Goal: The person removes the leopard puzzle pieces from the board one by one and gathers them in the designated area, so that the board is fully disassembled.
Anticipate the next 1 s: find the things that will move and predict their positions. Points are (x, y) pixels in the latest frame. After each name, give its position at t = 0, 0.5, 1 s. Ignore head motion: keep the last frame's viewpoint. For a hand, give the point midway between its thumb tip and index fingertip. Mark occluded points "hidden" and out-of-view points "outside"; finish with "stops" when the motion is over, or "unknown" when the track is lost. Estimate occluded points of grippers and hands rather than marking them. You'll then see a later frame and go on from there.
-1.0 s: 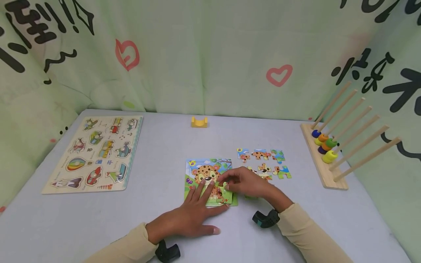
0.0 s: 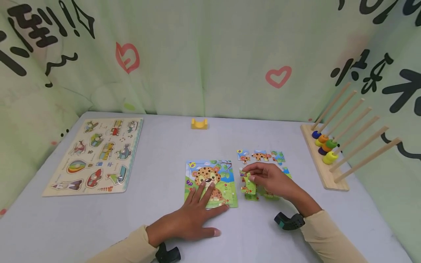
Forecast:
green leopard puzzle piece: (248, 184) (266, 188) (283, 190)
right hand: (251, 174) (267, 174) (280, 177)

